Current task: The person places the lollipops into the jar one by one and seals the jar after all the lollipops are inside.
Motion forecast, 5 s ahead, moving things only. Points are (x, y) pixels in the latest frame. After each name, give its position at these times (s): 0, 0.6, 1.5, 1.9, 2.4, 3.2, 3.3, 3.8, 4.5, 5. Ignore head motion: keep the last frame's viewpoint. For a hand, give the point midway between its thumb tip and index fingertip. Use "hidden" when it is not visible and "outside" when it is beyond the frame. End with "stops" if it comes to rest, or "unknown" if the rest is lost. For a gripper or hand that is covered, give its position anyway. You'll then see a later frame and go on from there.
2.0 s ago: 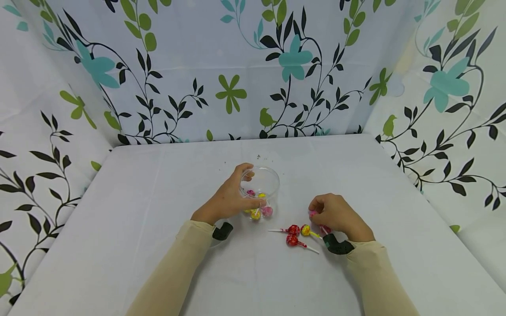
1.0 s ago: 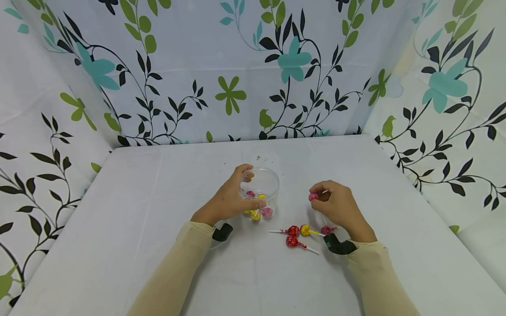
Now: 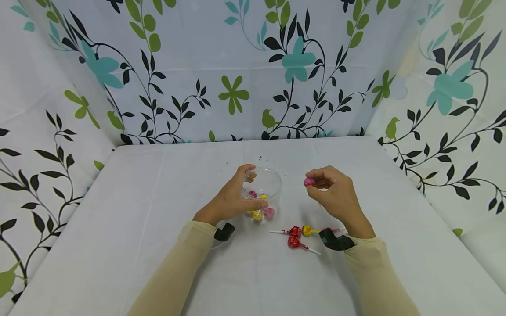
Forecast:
pink lollipop: (309, 183) (303, 175) (290, 169) (282, 171) (272, 175) (270, 204) stops
right hand: (303, 182) (295, 174) (284, 168) (277, 170) (269, 172) (277, 169) (279, 169) (291, 175) (313, 200) (320, 227)

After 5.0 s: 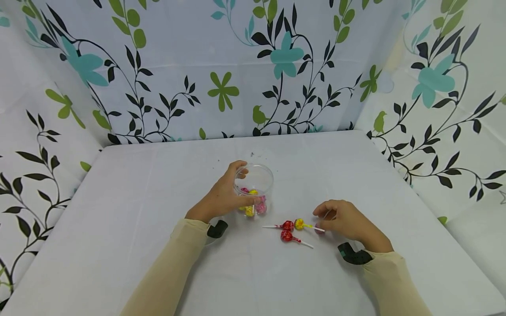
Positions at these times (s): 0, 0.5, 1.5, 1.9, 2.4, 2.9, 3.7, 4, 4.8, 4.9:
pink lollipop: (319, 227) (323, 224) (315, 192) (306, 184) (296, 176) (283, 173) (268, 176) (257, 183) (259, 193) (259, 193)
right hand: (311, 221) (316, 227) (308, 192) (299, 184) (289, 177) (276, 173) (261, 175) (255, 173) (268, 168) (270, 169)

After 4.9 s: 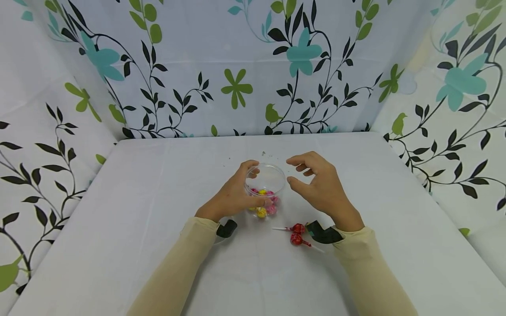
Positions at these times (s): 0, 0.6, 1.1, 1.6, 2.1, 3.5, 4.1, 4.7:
yellow lollipop: (311, 228) (311, 228) (311, 228) (311, 227) (311, 224) (304, 190) (295, 182) (280, 177)
right hand: (284, 171) (299, 188) (304, 214) (305, 228) (305, 225) (297, 191) (287, 183) (274, 178)

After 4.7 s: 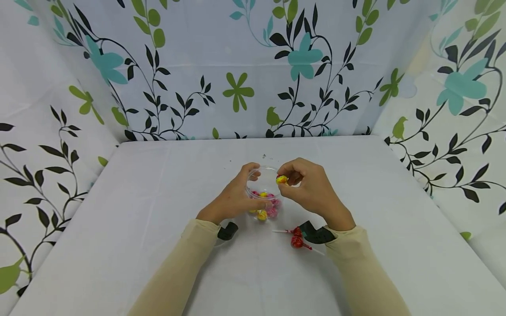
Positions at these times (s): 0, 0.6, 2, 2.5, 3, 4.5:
yellow lollipop: (281, 179) (276, 179) (265, 192) stops
red lollipop: (296, 232) (296, 232) (296, 232) (296, 232) (299, 230) (302, 202)
right hand: (275, 180) (269, 179) (293, 192) (294, 224) (295, 231) (297, 203)

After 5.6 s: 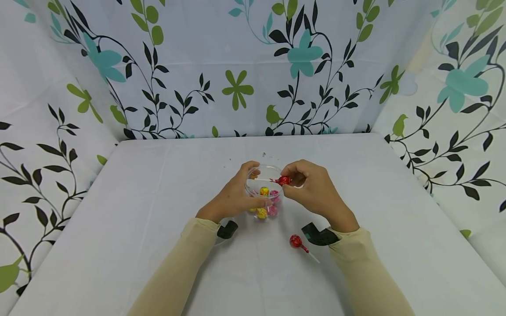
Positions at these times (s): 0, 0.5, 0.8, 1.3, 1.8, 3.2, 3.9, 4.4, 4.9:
red lollipop: (283, 181) (272, 193) stops
red lollipop: (296, 241) (296, 241) (296, 241) (296, 241) (296, 241) (297, 241) (296, 220) (294, 205) (291, 195)
right hand: (278, 181) (274, 177) (276, 177) (283, 182) (291, 204) (292, 243) (289, 222) (287, 206) (284, 196)

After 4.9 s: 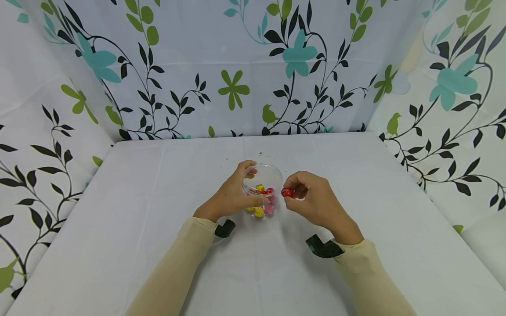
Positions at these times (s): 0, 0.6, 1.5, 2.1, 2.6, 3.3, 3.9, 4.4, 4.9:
red lollipop: (287, 192) (280, 183) (268, 174) (265, 171) (251, 199) stops
left hand: (258, 180) (258, 180) (258, 180) (258, 180) (258, 180) (254, 182) (226, 207) (219, 221) (216, 223)
right hand: (281, 194) (274, 185) (265, 178) (263, 176) (263, 173) (264, 170) (260, 169) stops

